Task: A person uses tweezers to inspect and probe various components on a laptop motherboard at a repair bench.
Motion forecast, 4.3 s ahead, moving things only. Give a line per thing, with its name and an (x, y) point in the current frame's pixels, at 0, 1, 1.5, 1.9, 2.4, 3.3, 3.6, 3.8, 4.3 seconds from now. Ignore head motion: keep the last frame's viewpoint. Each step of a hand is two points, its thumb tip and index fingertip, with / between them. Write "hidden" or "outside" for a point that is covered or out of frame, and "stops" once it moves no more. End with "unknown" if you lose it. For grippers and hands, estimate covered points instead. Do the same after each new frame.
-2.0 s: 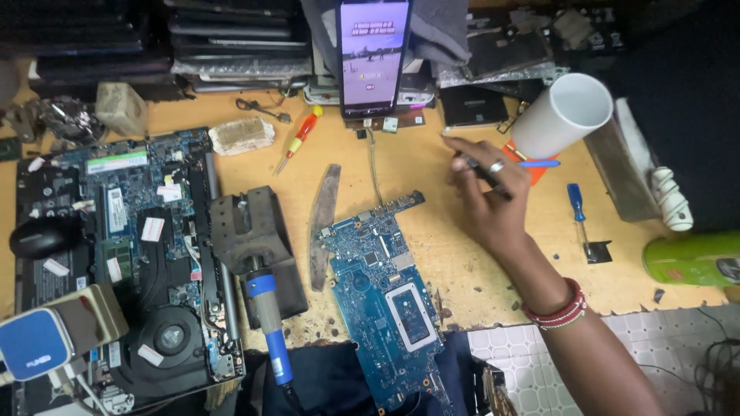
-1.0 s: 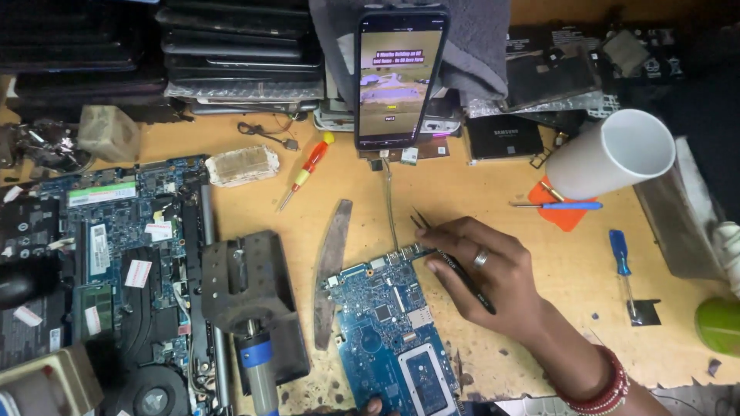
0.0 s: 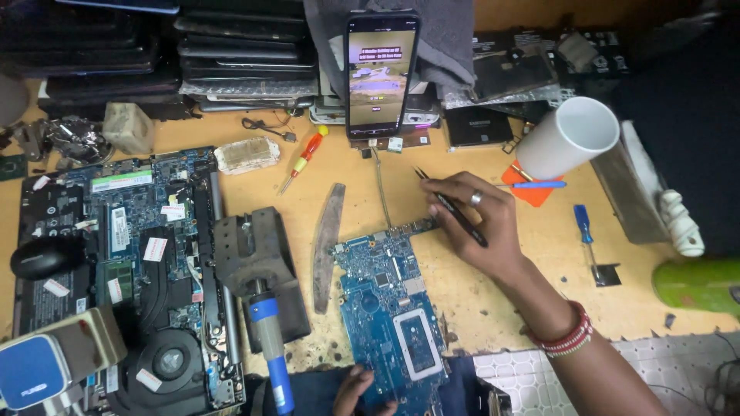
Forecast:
black tweezers: (453, 210) (473, 198) (454, 205) (437, 230) (352, 258) (464, 197) (443, 214) (366, 296) (333, 311)
blue laptop motherboard: (388, 310) (411, 327) (400, 324) (398, 329) (401, 335) (397, 334) (398, 337) (394, 366) (394, 383)
left hand: (368, 396)/(362, 377) outside/(421, 397) outside/(420, 401) outside/(392, 395) outside/(388, 387) outside/(385, 394) outside/(385, 397) outside/(383, 401) outside/(382, 405)
right hand: (429, 205)/(422, 184) (444, 189)/(438, 181) (428, 195)/(423, 184) (416, 210)/(400, 214) (364, 256)/(333, 261) (458, 203)/(451, 208) (439, 213)/(424, 211) (359, 282)/(350, 297) (335, 310)/(324, 318)

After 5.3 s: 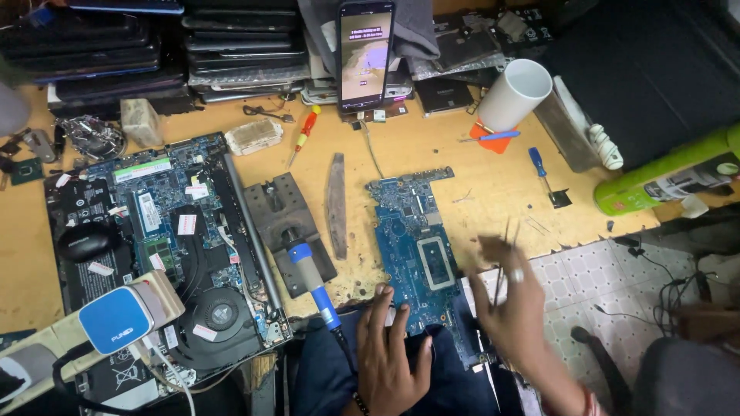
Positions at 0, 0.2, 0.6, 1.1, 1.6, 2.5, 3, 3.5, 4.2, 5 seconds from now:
black tweezers: (503, 268) (490, 310) (479, 311) (474, 313) (455, 294) (343, 196) (528, 222) (506, 317) (482, 328) (472, 350)
blue laptop motherboard: (416, 254) (417, 250) (413, 248) (402, 250) (390, 254) (397, 267) (397, 267) (406, 254) (413, 257) (391, 266)
curved gray metal strip: (336, 206) (336, 206) (336, 206) (336, 206) (336, 206) (330, 186) (498, 207) stops
left hand: (428, 337)/(410, 307) (423, 338)/(404, 304) (423, 338)/(405, 304) (423, 340)/(405, 307) (429, 368)/(421, 356) (437, 383)/(440, 386) (437, 387)/(443, 369) (424, 359)/(427, 340) (429, 360)/(433, 340) (427, 356)/(433, 345)
right hand: (472, 267)/(480, 244) (449, 328)/(468, 298) (444, 326)/(460, 315) (438, 328)/(454, 323) (410, 289)/(428, 277) (351, 214)/(328, 191) (503, 224)/(514, 218) (463, 325)/(488, 306) (451, 339)/(467, 341) (439, 345)/(454, 353)

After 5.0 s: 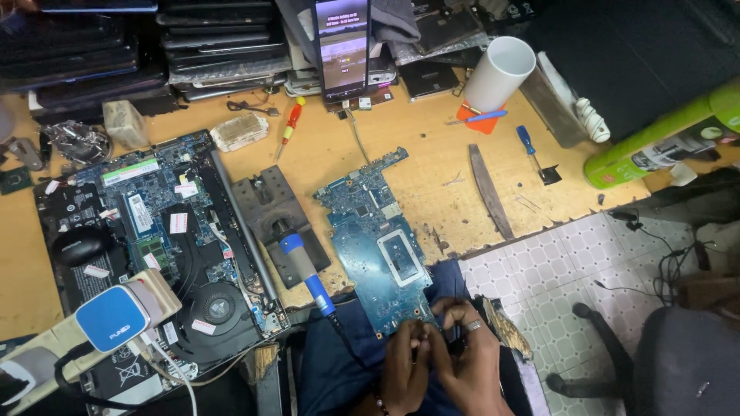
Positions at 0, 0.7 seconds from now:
black tweezers: (465, 330) (509, 316)
left hand: (423, 339)/(429, 328) (437, 346)/(441, 347)
right hand: (433, 327)/(447, 334) (522, 318)/(518, 297)

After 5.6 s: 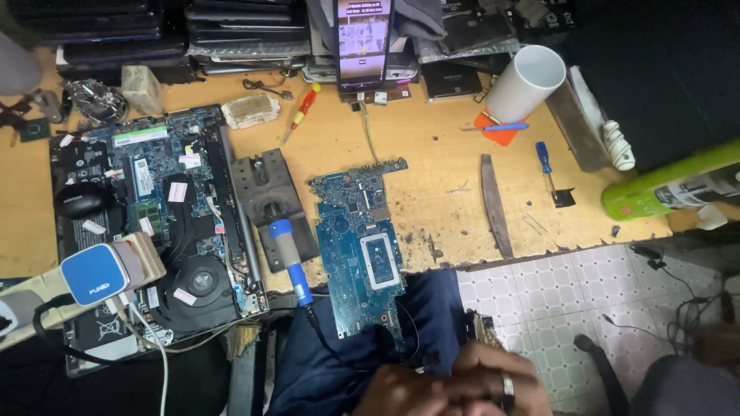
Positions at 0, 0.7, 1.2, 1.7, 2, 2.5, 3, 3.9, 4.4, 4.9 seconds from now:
black tweezers: hidden (451, 242) (444, 228) (438, 246) (429, 230) (418, 226) (417, 227) (431, 231) (427, 229) (422, 232)
blue laptop motherboard: (358, 252) (361, 255) (362, 249) (367, 241) stops
left hand: (469, 401)/(484, 389) (397, 351)/(395, 333) (387, 311)/(410, 338) (389, 302)/(403, 310) (390, 301)/(410, 313) (391, 300)/(406, 315) (391, 302)/(407, 315) (393, 303)/(407, 317) (393, 307)/(408, 318) (388, 301)/(406, 315)
right hand: (472, 404)/(438, 392) (425, 228)/(431, 228) (433, 230)/(440, 219) (422, 242)/(427, 236) (414, 231)/(416, 223) (411, 225)/(405, 224) (406, 226)/(407, 225) (426, 229)/(424, 229) (420, 226)/(418, 228) (413, 229)/(414, 230)

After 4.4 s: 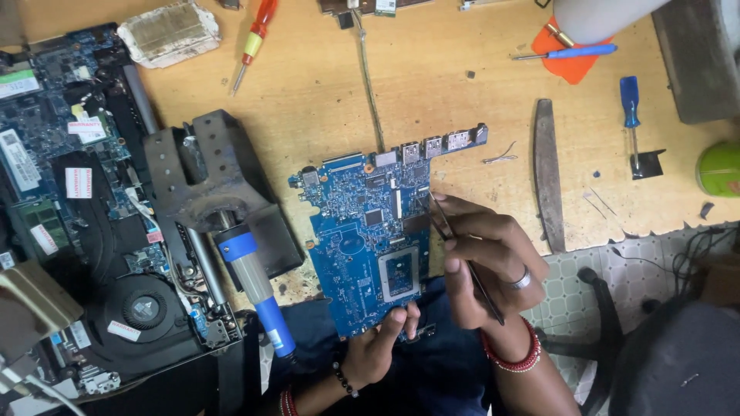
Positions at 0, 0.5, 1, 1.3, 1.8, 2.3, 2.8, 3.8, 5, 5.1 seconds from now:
black tweezers: (466, 259) (457, 268) (438, 271) (400, 266) (384, 279) (374, 268) (365, 261) (373, 267) (376, 262) (378, 262)
blue laptop motherboard: (370, 245) (375, 245) (379, 246) (380, 246) (379, 252) (378, 246) (378, 243) (388, 248) stops
left hand: (402, 310)/(420, 318) (397, 311)/(419, 319) (395, 312)/(417, 319) (393, 316)/(414, 318) (392, 314)/(408, 329) (392, 317)/(411, 329) (394, 317)/(397, 345) (399, 327)/(412, 295) (400, 326)/(411, 294) (400, 325)/(415, 317)
right hand: (456, 259)/(448, 250) (445, 267)/(442, 255) (433, 289)/(450, 266) (388, 293)/(394, 260) (378, 300)/(383, 286) (368, 289)/(374, 277) (360, 282)/(366, 278) (370, 294)/(375, 282) stops

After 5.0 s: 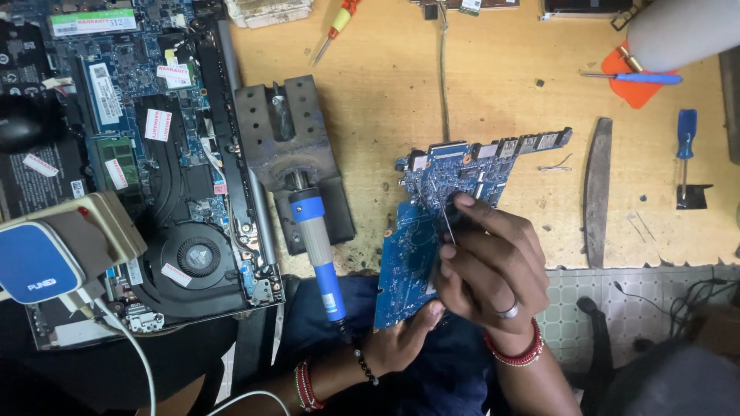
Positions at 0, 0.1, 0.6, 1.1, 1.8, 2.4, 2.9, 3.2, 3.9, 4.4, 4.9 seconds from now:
black tweezers: (452, 237) (454, 237) (465, 236) (463, 233) (458, 238) (459, 235) (459, 233) (460, 231) (460, 229) stops
left hand: (438, 311)/(449, 283) (438, 309)/(450, 306) (438, 307)/(452, 293) (440, 310)/(445, 288) (438, 308)/(452, 281) (441, 307)/(453, 308) (441, 306)/(440, 327) (442, 305)/(435, 331) stops
right hand: (446, 263)/(448, 255) (446, 266)/(449, 258) (460, 266)/(462, 255) (458, 252)/(462, 247) (454, 256)/(455, 253) (452, 251)/(456, 249) (453, 250)/(455, 248) (455, 252)/(459, 245) (455, 251)/(458, 243) (453, 243)/(459, 242) (452, 244)/(456, 237)

